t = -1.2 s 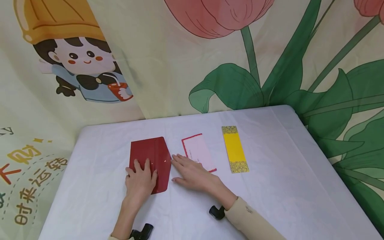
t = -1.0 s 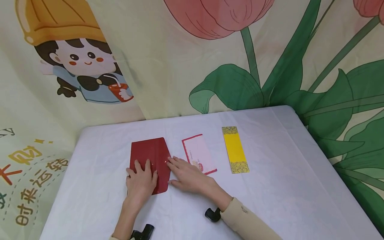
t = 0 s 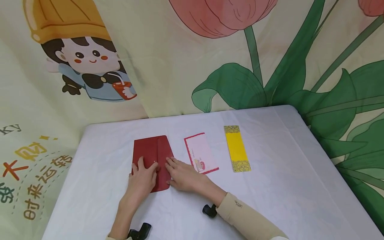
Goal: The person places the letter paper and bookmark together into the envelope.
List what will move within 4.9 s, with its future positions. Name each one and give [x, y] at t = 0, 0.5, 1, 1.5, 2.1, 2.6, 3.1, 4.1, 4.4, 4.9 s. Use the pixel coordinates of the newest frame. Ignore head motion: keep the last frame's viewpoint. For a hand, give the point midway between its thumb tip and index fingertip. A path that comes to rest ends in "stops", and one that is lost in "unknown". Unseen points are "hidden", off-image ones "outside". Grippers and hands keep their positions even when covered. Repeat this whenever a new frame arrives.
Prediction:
white letter paper with red border: [201, 153] [201, 153] [201, 153] [201, 153] [199, 154] [200, 155] [199, 156] [185, 156] [179, 156] [171, 158]
left hand: [147, 169] [152, 177] stops
right hand: [158, 172] [158, 172] [161, 168] [178, 158] [191, 152] [196, 149] [197, 150] [187, 150] [180, 151] [173, 152]

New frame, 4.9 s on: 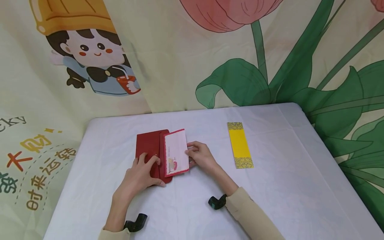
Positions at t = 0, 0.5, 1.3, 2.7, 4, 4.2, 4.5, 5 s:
white letter paper with red border: [176, 153] [171, 153] [166, 153] [160, 154] stops
right hand: [176, 148] [171, 148] [164, 150] [153, 152] [154, 155] [158, 156] [168, 154] [186, 150]

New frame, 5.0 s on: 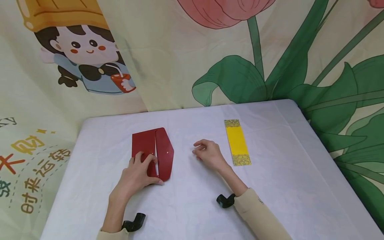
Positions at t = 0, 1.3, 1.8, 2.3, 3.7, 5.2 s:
yellow bookmark with patterned ends: [237, 142] [236, 141] [236, 141] [237, 141] [221, 142] [201, 144]
right hand: [184, 148] [229, 142] [227, 144] [230, 141] [217, 139] [197, 142]

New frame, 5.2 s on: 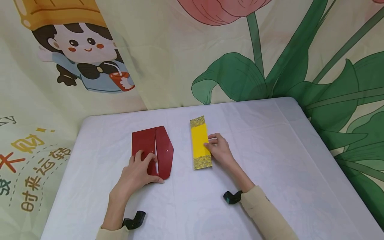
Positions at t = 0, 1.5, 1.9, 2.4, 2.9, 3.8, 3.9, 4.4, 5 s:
yellow bookmark with patterned ends: [200, 143] [182, 147] [176, 148] [171, 148] [168, 150] [166, 151] stops
right hand: [196, 140] [178, 144] [172, 145] [167, 146] [164, 147] [161, 150] stops

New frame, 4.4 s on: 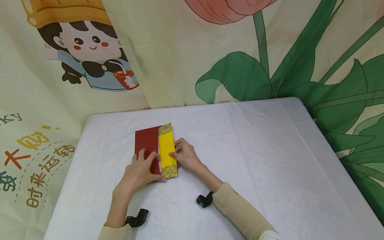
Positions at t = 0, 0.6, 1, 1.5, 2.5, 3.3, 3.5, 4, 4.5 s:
yellow bookmark with patterned ends: [167, 150] [168, 151] [166, 151] [166, 151] [164, 151] [161, 151] [160, 151] [159, 151] hidden
right hand: [163, 149] [164, 147] [162, 148] [161, 149] [158, 150] [154, 152] stops

